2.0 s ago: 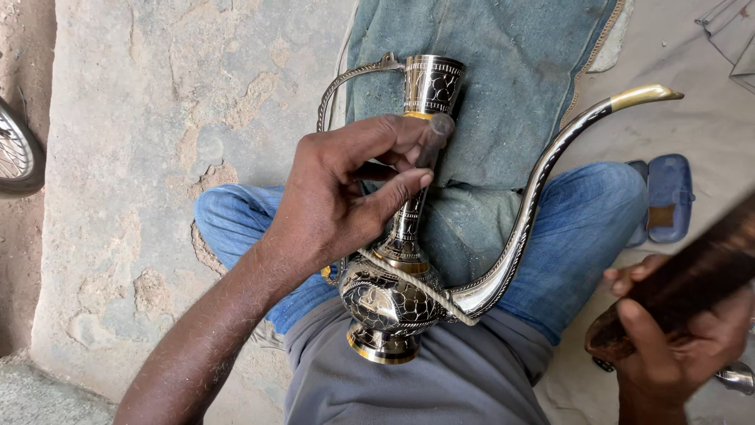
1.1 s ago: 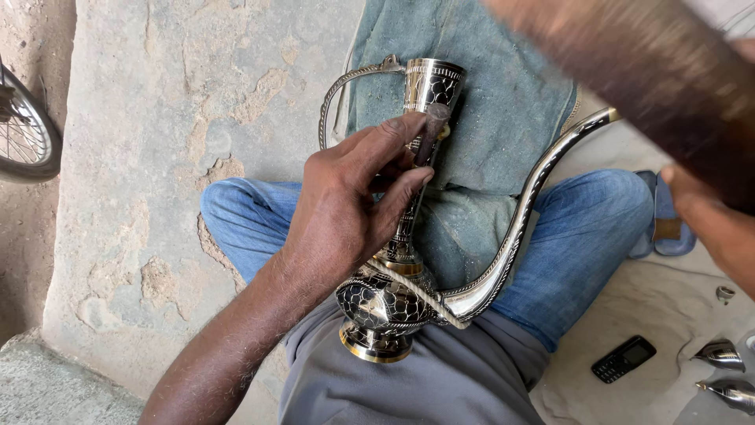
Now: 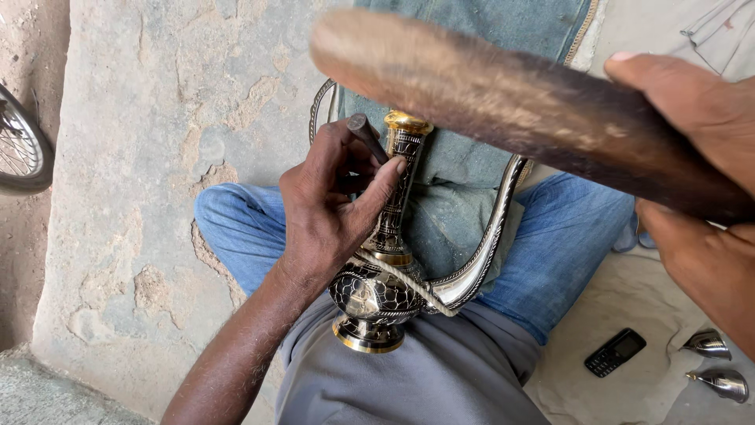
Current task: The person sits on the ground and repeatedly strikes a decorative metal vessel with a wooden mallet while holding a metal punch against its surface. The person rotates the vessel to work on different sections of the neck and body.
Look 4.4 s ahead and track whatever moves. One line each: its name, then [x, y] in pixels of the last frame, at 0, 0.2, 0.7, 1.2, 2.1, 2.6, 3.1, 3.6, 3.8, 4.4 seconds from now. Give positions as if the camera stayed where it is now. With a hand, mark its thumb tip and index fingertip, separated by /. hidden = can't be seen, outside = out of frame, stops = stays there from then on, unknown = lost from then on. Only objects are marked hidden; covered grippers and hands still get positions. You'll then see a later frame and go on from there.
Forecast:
wooden mallet stick: [543, 112] [595, 76] [574, 103] [670, 224] [537, 262] [540, 265] [549, 264] [566, 267] [596, 277] [551, 301]
dark metal punch: [373, 144] [378, 147] [397, 148] [456, 155] [463, 168] [460, 168] [470, 181] [466, 196] [466, 199] [464, 221]
left hand: [400, 166]/[369, 141] [400, 165]/[373, 123] [409, 168]/[397, 130] [443, 175]/[475, 135] [436, 182]/[466, 155] [439, 158]/[431, 160] [441, 200]/[470, 174] [449, 205]/[484, 188] [443, 209]/[486, 193] [429, 227]/[467, 221]
right hand: [633, 162]/[629, 84] [614, 159]/[618, 92] [634, 191]/[645, 145] [600, 271]/[624, 245] [504, 305]/[515, 285] [504, 303]/[516, 283] [506, 301]/[521, 282] [509, 306]/[526, 289] [514, 307]/[529, 296] [508, 327]/[522, 320]

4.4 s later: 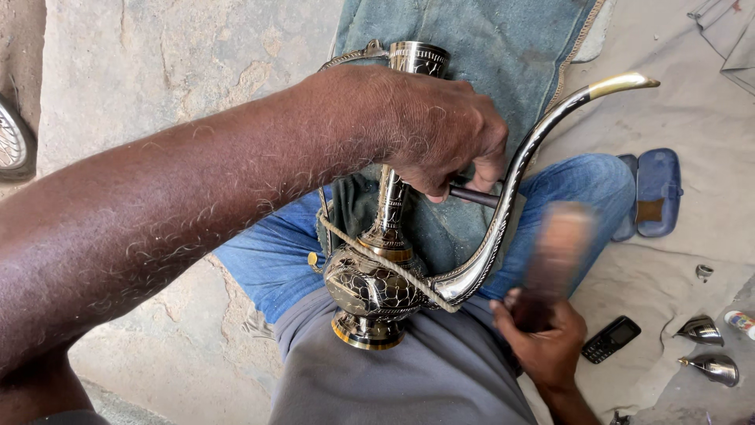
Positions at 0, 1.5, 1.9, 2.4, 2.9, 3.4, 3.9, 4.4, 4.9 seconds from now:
engraved metal ewer with long spout: [387, 231] [387, 231] [387, 231] [387, 231] [387, 231] [387, 231] [414, 219] [417, 234] [362, 242]
wooden mallet stick: [549, 277] [659, 171] [543, 107] [598, 88] [691, 144] [602, 266] [452, 350] [430, 345] [404, 338]
dark metal punch: [467, 195] [446, 144] [420, 125] [410, 123] [456, 135] [215, 87] [224, 144] [230, 185] [234, 215]
left hand: [432, 201]/[469, 196] [428, 167]/[456, 125] [407, 164]/[416, 109] [412, 163]/[405, 111] [426, 160]/[449, 129] [255, 119]/[227, 84] [338, 211]/[350, 216] [340, 208]/[353, 214] [235, 221]/[232, 205]
right hand: [506, 303]/[520, 296] [573, 248]/[626, 201] [604, 201]/[609, 103] [627, 186]/[646, 161] [632, 232]/[655, 219] [562, 273]/[586, 249] [535, 194]/[514, 173] [510, 191]/[499, 172] [587, 248]/[569, 227]

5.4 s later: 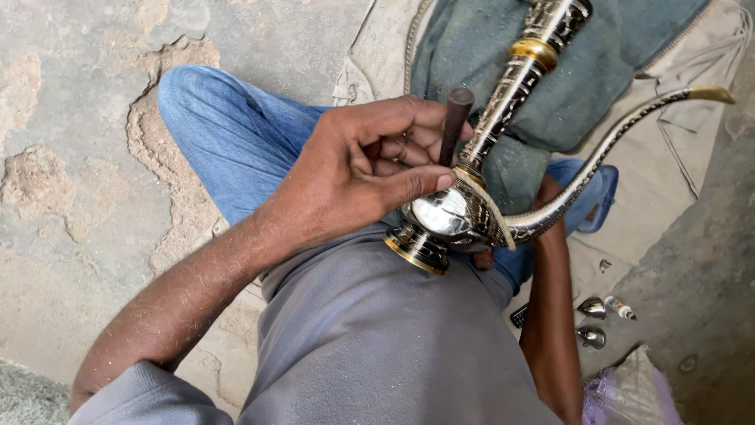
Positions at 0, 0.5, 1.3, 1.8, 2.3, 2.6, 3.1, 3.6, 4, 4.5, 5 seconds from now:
wooden mallet stick: [484, 257] [521, 254] [737, 229] [689, 148] [642, 201] [667, 177] [716, 294] [717, 320] [734, 252] [653, 256] [712, 292]
dark metal punch: [453, 128] [489, 173] [487, 193] [492, 197] [497, 200] [497, 202] [493, 208] [506, 218] [507, 223] [508, 219] [513, 219]
left hand: [448, 177]/[464, 123] [467, 210]/[492, 156] [469, 227]/[495, 169] [469, 230]/[498, 174] [476, 228]/[507, 172] [478, 231]/[505, 174] [468, 233]/[505, 183] [482, 239]/[530, 196] [482, 243]/[527, 206] [484, 239]/[535, 200] [478, 239]/[534, 200]
right hand: [518, 149]/[501, 139] [585, 184]/[633, 163] [681, 262]/[702, 250] [714, 244]/[728, 251] [695, 247]/[711, 238] [694, 243]/[713, 224] [689, 271]/[710, 243] [689, 294]/[719, 284] [699, 293]/[710, 302] [678, 278]/[695, 271] [661, 276]/[685, 252]

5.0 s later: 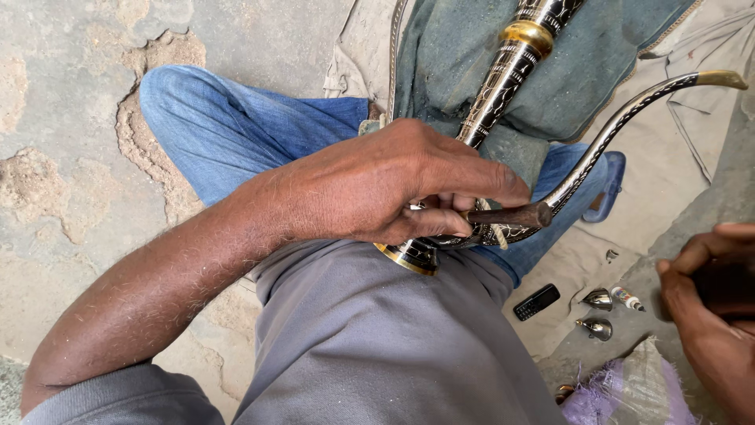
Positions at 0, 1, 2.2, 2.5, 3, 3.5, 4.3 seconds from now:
wooden mallet stick: [722, 289] [699, 300] [729, 301] [704, 221] outside [706, 178] [701, 222]
dark metal punch: [503, 216] [489, 161] [506, 196] [508, 198] [504, 194] [509, 179] [513, 185]
left hand: [466, 238]/[524, 195] [465, 209]/[496, 152] [475, 221]/[530, 164] [477, 224]/[534, 171] [479, 221]/[532, 163] [476, 212]/[524, 158] [484, 214]/[539, 159]
right hand: [668, 269]/[694, 244] [673, 258]/[682, 262] [699, 263]/[717, 279] [694, 267]/[702, 267] [691, 257]/[705, 247] [701, 243]/[726, 214] [739, 242]/[728, 220]

